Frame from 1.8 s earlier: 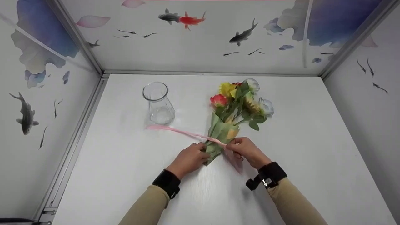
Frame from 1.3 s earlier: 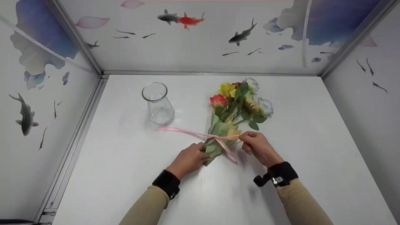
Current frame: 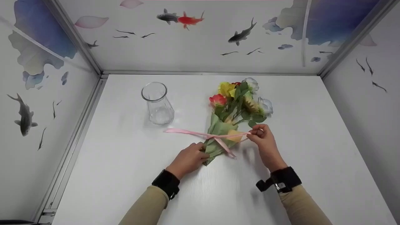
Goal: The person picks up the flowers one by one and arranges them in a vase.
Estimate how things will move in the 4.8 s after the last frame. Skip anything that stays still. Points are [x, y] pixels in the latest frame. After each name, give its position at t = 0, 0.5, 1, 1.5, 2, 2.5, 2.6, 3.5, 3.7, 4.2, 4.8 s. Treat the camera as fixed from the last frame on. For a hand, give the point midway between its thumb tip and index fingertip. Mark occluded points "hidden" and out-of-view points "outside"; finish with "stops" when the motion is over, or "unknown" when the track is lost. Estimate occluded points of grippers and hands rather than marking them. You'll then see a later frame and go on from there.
pink ribbon: [217, 137] [222, 136] [232, 137] [254, 143] [270, 139] [268, 138] [268, 138] [268, 138] [276, 140] stops
right hand: [252, 132] [257, 129] [268, 126] [294, 123] [306, 124] [304, 121] [304, 121] [296, 118] [290, 117] [270, 119] [257, 122]

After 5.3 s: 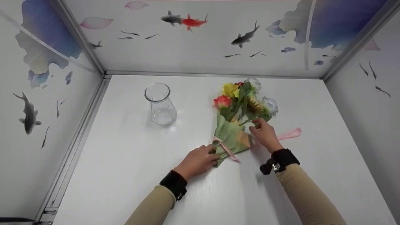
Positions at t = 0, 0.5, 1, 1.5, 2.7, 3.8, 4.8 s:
green and tan wrapping paper: [229, 139] [232, 139] [231, 139] [230, 143] [222, 141] [221, 140] [222, 135]
left hand: [221, 160] [224, 161] [226, 159] [222, 152] [195, 147] [191, 141] [200, 129]
right hand: [254, 125] [251, 125] [250, 126] [246, 128] [249, 133] [250, 143] [250, 140]

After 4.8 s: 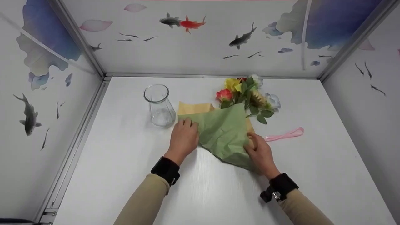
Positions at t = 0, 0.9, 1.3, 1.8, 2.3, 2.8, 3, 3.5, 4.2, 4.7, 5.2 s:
green and tan wrapping paper: [220, 134] [220, 135] [221, 135] [220, 135] [222, 132] [228, 127] [231, 126] [230, 128] stops
bunch of mixed flowers: [244, 96] [243, 96] [243, 96] [243, 96] [244, 95] [248, 91] stops
left hand: [198, 129] [214, 116] [205, 119] [200, 121] [204, 122] [215, 129] [218, 130] [222, 134] [222, 137] [222, 137] [222, 130]
right hand: [249, 140] [249, 140] [248, 140] [249, 140] [251, 140] [264, 137] [266, 137] [258, 139] [260, 132] [248, 132] [243, 132]

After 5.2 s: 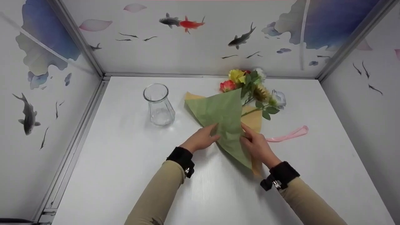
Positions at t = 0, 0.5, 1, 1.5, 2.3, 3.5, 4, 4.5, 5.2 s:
green and tan wrapping paper: [227, 128] [224, 130] [221, 133] stops
left hand: [221, 129] [210, 105] [203, 103] [197, 112] [185, 134] [183, 157] [186, 152] [187, 154] [191, 154]
right hand: [242, 131] [235, 135] [229, 143] [228, 148] [230, 159] [243, 155] stops

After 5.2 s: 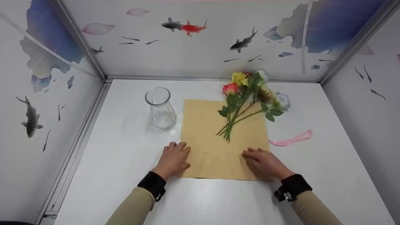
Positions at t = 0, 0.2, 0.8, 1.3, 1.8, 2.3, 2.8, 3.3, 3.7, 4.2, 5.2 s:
left hand: [193, 158] [189, 153] [157, 121] [162, 112] [163, 107] [162, 107] [164, 109] stops
right hand: [247, 158] [247, 157] [255, 136] [263, 123] [259, 122] [258, 121] stops

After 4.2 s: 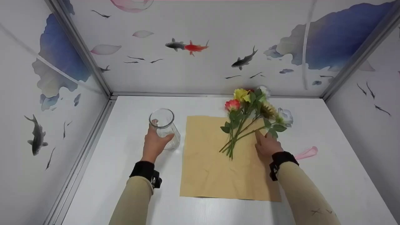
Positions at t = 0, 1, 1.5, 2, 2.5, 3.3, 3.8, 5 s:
pale blue flower: [270, 124] [269, 126] [269, 128] [270, 135] [271, 139] [272, 141] [278, 140] [284, 131]
right hand: [258, 138] [259, 135] [260, 138] [260, 140] [264, 139] [266, 140] [271, 138] [282, 132]

